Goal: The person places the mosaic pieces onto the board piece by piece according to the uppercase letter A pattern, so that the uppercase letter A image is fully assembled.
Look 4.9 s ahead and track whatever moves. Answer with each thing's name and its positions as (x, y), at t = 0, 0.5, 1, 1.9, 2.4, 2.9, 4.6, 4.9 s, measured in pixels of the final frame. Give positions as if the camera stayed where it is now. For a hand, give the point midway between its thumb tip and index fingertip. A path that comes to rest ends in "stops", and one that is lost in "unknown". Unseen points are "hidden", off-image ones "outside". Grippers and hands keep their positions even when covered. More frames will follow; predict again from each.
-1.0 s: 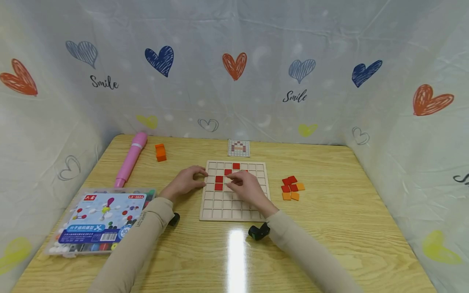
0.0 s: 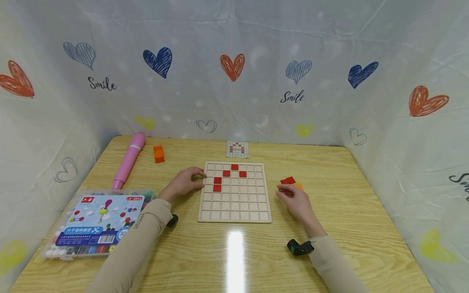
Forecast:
red square mosaic tile: (284, 189) (284, 189) (278, 191) (277, 191) (276, 185) (253, 186) (216, 197) (216, 197)
right hand: (276, 190) (284, 190) (279, 191) (276, 191) (275, 186) (253, 186) (215, 196) (214, 196)

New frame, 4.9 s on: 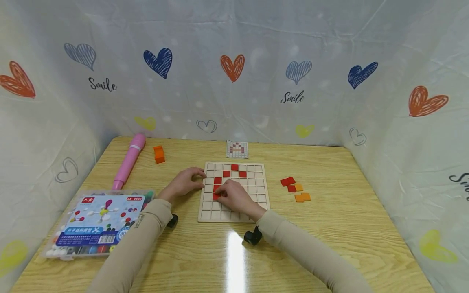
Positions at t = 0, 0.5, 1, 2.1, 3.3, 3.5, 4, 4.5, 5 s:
red square mosaic tile: (292, 188) (292, 188) (292, 188) (292, 187) (285, 189) (285, 189) (280, 185) (266, 175) (255, 177)
right hand: (215, 196) (219, 195) (244, 194) (291, 188) (284, 190) (284, 190) (279, 185) (265, 175) (255, 176)

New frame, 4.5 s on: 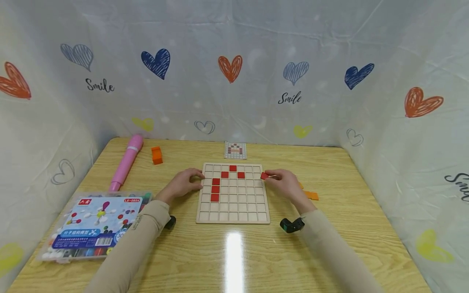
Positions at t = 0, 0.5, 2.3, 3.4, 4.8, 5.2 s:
red square mosaic tile: (265, 176) (253, 178) (250, 182) stops
right hand: (264, 176) (253, 177) (252, 181) (282, 187) (280, 180) (280, 181)

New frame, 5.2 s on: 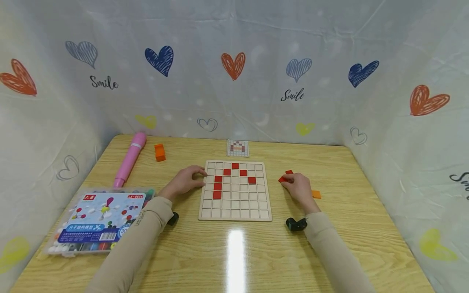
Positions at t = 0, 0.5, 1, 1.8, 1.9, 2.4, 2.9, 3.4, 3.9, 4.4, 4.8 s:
red square mosaic tile: (282, 179) (282, 180) (276, 182) (255, 188) stops
right hand: (282, 179) (281, 180) (275, 181) (253, 188) (252, 188) (251, 188) (250, 188) (252, 187) (280, 180) (290, 178) (290, 173)

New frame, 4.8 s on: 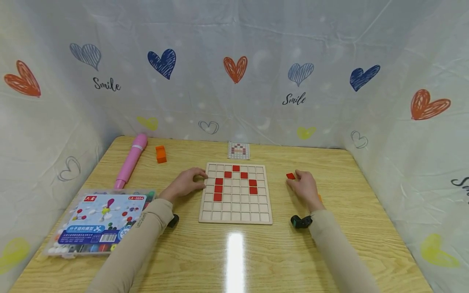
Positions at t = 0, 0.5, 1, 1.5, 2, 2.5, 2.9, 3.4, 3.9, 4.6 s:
red square mosaic tile: (290, 176) (288, 176) (281, 183) (277, 185) (268, 191) (263, 194) (259, 198) (255, 199) stops
right hand: (290, 176) (286, 176) (280, 183) (276, 186) (267, 191) (262, 194) (258, 199) (254, 199) stops

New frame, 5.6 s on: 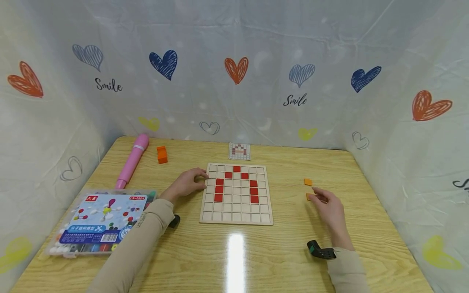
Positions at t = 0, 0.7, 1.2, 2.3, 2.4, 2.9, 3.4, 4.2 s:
orange square mosaic tile: (318, 198) (318, 198) (318, 198) (314, 198) (316, 198) (305, 187) (276, 183) (251, 186)
right hand: (310, 191) (315, 194) (321, 195) (313, 198) (314, 198) (304, 186) (276, 183) (250, 187)

